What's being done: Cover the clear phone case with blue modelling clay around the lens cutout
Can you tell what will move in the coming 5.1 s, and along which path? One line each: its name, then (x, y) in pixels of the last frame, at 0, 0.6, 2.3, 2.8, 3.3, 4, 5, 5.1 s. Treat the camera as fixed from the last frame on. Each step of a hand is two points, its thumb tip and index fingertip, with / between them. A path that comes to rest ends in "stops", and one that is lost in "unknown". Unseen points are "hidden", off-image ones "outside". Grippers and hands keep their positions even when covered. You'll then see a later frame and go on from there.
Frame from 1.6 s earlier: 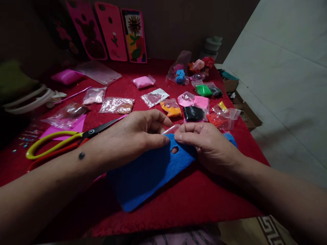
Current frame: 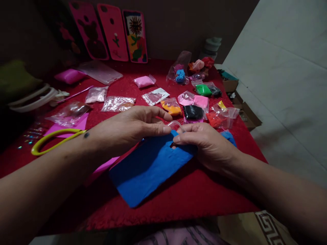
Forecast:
left hand: (177, 133)/(176, 125) (178, 136)/(178, 127) (171, 140)/(174, 123) (175, 142)/(175, 125) unknown
right hand: (171, 142)/(177, 146) (171, 138)/(175, 145) (171, 130)/(176, 138) (174, 138)/(183, 143) (171, 140)/(181, 146) (171, 139)/(177, 147) stops

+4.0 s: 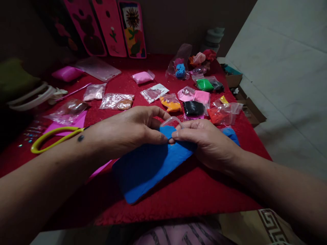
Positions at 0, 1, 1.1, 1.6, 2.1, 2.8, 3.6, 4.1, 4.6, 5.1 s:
left hand: (173, 140)/(175, 127) (162, 133)/(166, 122) (160, 138)/(164, 122) (157, 133)/(165, 119) (160, 138)/(165, 122) (162, 134)/(165, 123) (159, 134)/(163, 121) (164, 132)/(166, 121) (164, 129)/(166, 118) (157, 130)/(165, 120)

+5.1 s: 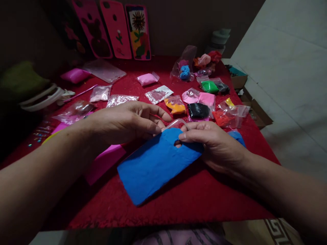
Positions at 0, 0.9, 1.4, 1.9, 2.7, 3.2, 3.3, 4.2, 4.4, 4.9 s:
left hand: (162, 133)/(170, 122) (167, 135)/(172, 121) (169, 141)/(176, 123) (169, 134)/(173, 121) (169, 126)/(171, 115) (168, 130)/(171, 121) (169, 129)/(172, 121) (169, 136)/(171, 123) (169, 134)/(171, 122) (173, 131)/(173, 122)
right hand: (177, 139)/(181, 144) (177, 138)/(175, 134) (178, 139)/(179, 136) (178, 139)/(186, 137) (179, 140)/(182, 135) (180, 138)/(179, 132) (178, 137)/(175, 133) (173, 137)/(171, 138) (173, 137)/(172, 138) (174, 137)/(176, 141)

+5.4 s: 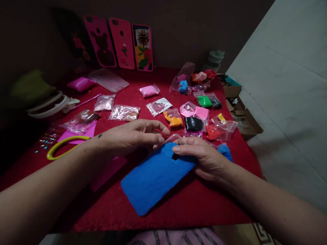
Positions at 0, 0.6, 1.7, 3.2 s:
phone case covered in blue clay: (158, 176) (150, 178) stops
plastic bag of blue clay: (223, 151) (218, 155) (183, 153) (188, 160)
left hand: (168, 140)/(169, 138) (160, 135)/(160, 136) (176, 142)/(172, 140) (173, 155)/(177, 159)
right hand: (171, 149)/(171, 151) (216, 164)/(210, 144) (179, 155)/(172, 124) (185, 145)/(189, 151)

